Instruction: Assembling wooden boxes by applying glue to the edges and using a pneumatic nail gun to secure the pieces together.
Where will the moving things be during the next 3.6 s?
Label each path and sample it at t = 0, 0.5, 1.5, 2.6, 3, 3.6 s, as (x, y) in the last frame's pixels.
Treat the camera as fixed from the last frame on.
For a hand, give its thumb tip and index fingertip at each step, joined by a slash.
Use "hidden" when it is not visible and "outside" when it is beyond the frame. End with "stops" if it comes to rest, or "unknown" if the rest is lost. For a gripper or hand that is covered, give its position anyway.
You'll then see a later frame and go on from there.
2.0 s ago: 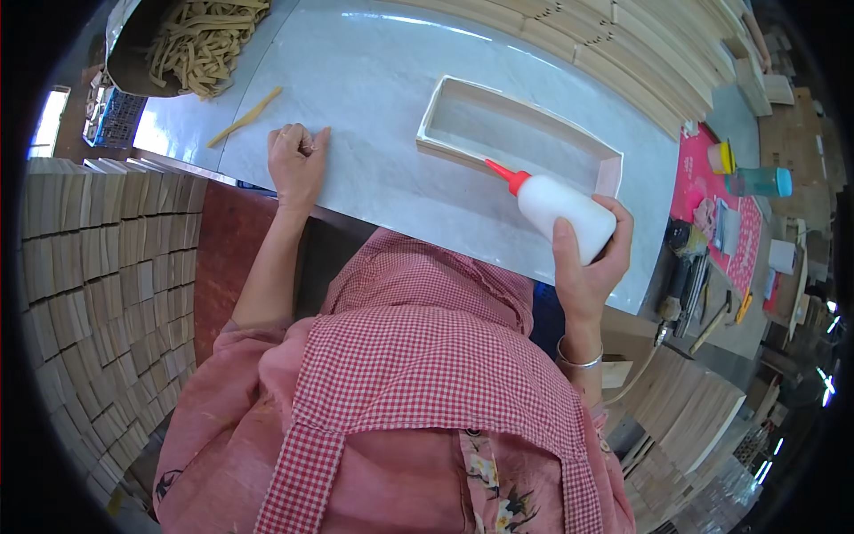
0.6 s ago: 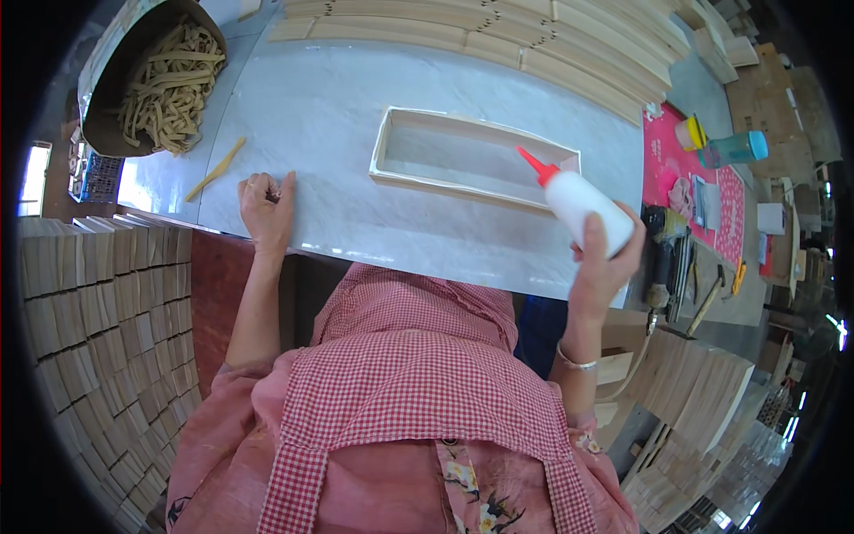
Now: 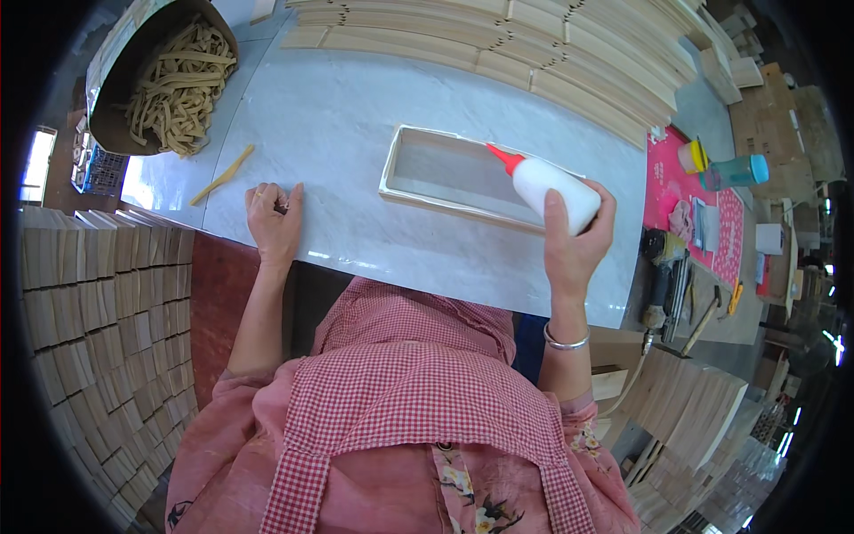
white glue bottle with red nozzle: (551, 191) (604, 218) (662, 160) stops
flat wooden base panel: hidden hidden hidden (591, 386) (556, 186) (481, 175)
left hand: (296, 189)/(283, 209) (295, 190)/(283, 211) (264, 181)/(260, 204) (257, 175)/(258, 169) (349, 209)/(346, 184) (379, 194)/(376, 181)
right hand: (548, 196)/(580, 182) (606, 221)/(629, 216) (651, 164)/(660, 172) (621, 398)/(631, 417) (599, 288)/(630, 223) (562, 225)/(554, 158)

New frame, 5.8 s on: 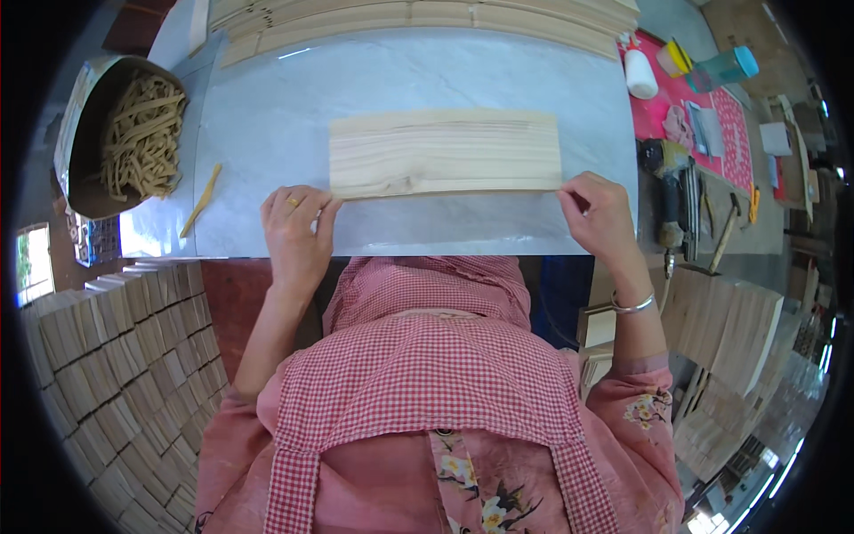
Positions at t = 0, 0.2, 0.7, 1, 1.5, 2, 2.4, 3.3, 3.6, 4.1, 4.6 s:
flat wooden base panel: (444, 154) (453, 152) (445, 154) (447, 152) (454, 152) (443, 156) (443, 152) (451, 154) (451, 149) (483, 151) (486, 152)
yellow pneumatic nail gun: (669, 183) (669, 183) (669, 183) (669, 183) (668, 181) (689, 199) (636, 225) (645, 229) (625, 226) (611, 215) (608, 222)
left hand: (346, 206)/(336, 199) (359, 206)/(336, 185) (524, 189)/(515, 154) (522, 193)/(511, 156) (518, 189)/(510, 157) (532, 182)/(524, 139) (537, 178)/(531, 138) (415, 188)/(417, 129) (379, 185)/(381, 140) (429, 191)/(425, 148) (429, 191)/(424, 146)
right hand: (573, 199)/(572, 201) (570, 198)/(570, 200) (568, 201)/(569, 202) (563, 203)/(564, 204) (654, 218)/(677, 207) (677, 226)/(681, 228) (623, 253)/(632, 236) (624, 255)/(634, 251) (610, 253)/(621, 247) (601, 247)/(609, 243) (590, 249)/(599, 252)

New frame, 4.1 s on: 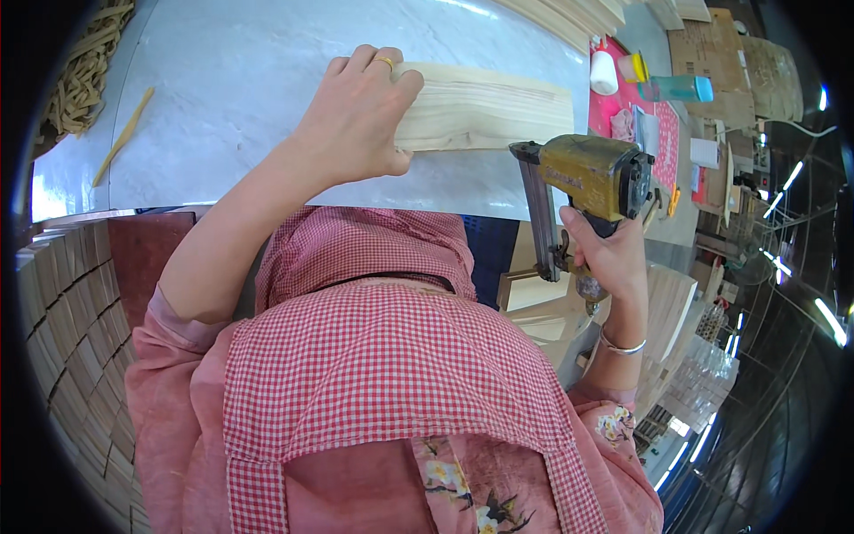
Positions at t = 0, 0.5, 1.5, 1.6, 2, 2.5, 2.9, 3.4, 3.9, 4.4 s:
rectangular wooden box frame: hidden hidden (383, 126) (383, 126) (328, 157) (300, 92) (333, 86) (331, 93) stops
flat wooden base panel: (460, 107) (464, 109) (469, 97) (470, 96) (417, 101) (334, 60) (372, 54) (372, 65) (370, 68) (373, 74)
yellow pneumatic nail gun: (584, 187) (581, 193) (505, 178) (505, 178) (516, 187) (519, 200) (465, 210) (470, 200) (488, 189) (476, 181)
left hand: (392, 140)/(401, 93) (392, 140)/(400, 91) (390, 149)/(385, 100) (390, 150)/(386, 101) (347, 180)/(329, 110) (296, 87)/(289, 58) outside outside outside outside
right hand: (567, 214)/(572, 211) (557, 215)/(561, 219) (487, 223)/(499, 201) (488, 222)/(502, 199) (493, 230)/(508, 201) (506, 235)/(518, 211) (451, 250)/(470, 218) (452, 238)/(474, 210) (469, 235)/(486, 199) (459, 220)/(478, 211)

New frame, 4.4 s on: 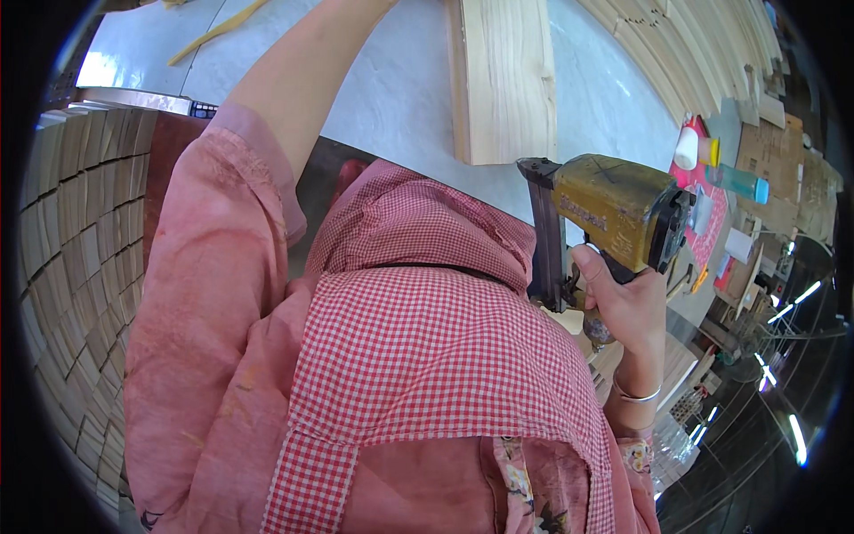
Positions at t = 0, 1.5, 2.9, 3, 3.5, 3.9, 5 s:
rectangular wooden box frame: (460, 80) hidden (432, 115) (433, 116) (430, 114) (438, 97) (449, 101)
flat wooden base panel: (508, 73) (508, 81) (540, 100) (539, 100) (539, 100) (539, 97) (529, 70)
yellow pneumatic nail gun: (607, 216) (669, 226) (650, 197) (647, 194) (647, 195) (589, 206) (562, 145)
left hand: outside (543, 115)/(549, 56) (451, 136)/(479, 68) (452, 134)/(479, 68) (449, 140)/(475, 61) (440, 139)/(447, 35) (449, 134)/(435, 38)
right hand: (581, 243)/(588, 239) (639, 240)/(641, 243) (619, 222)/(627, 213) (618, 220)/(626, 211) (617, 216)/(624, 211) (564, 239)/(584, 211) (541, 195)/(564, 162)

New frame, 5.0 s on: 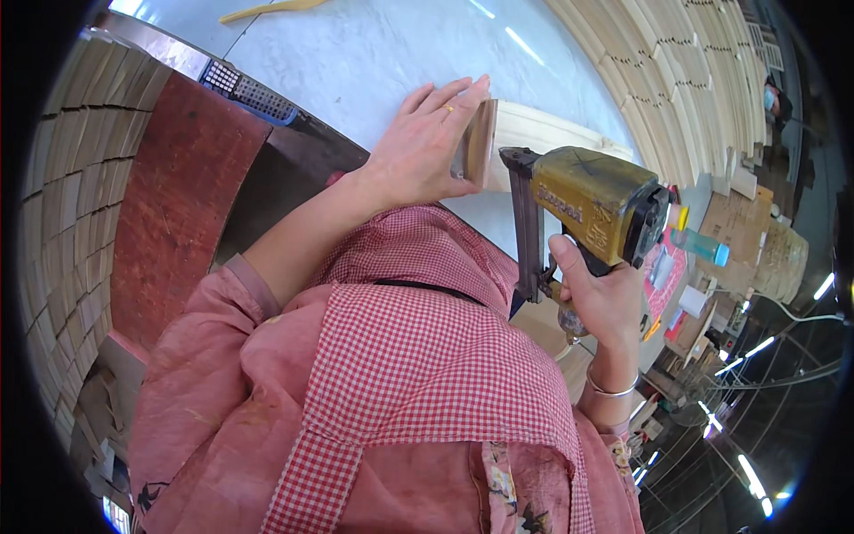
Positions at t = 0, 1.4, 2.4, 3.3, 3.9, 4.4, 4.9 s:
rectangular wooden box frame: (479, 144) (459, 134) (542, 168) (521, 118) (511, 116) (512, 119) (494, 127)
flat wooden base panel: (554, 133) (553, 157) (555, 146) (519, 124) (506, 118) (505, 124) (491, 130)
yellow pneumatic nail gun: (587, 211) (630, 279) (639, 288) stops
left hand: (469, 173)/(485, 86) (473, 154)/(468, 93) (453, 137)/(453, 80) (407, 68)/(409, 63) (474, 15)/(452, 28) (474, 21)/(458, 26) (496, 25)/outside
right hand: (553, 244)/(572, 219) (610, 290)/(629, 285) (621, 167)/(624, 161) (604, 153)/(592, 151) (597, 148)/(580, 149) (598, 151)/(585, 148) (565, 172)/(556, 170)

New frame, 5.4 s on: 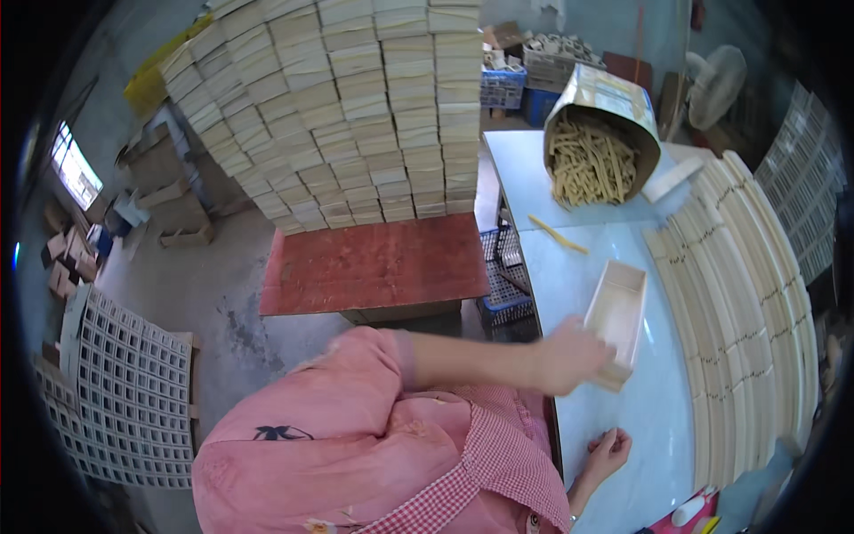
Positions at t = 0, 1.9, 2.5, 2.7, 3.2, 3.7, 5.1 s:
notched foldable wooden strip: hidden (691, 354) (676, 378) (680, 385) (675, 387) (631, 373) (631, 367)
left hand: (577, 372)/(593, 360) (341, 76)/(343, 53) (624, 245)/(653, 244) (621, 248)/(628, 252) (599, 293)/(615, 291) (609, 329)/(621, 315) (580, 350)/(618, 315)
right hand: (616, 432)/(613, 432) (688, 445)/(702, 435) (672, 495)/(687, 487) (674, 503)/(681, 500) (631, 458)/(638, 447) (609, 399)/(619, 396) (588, 345)/(598, 338)

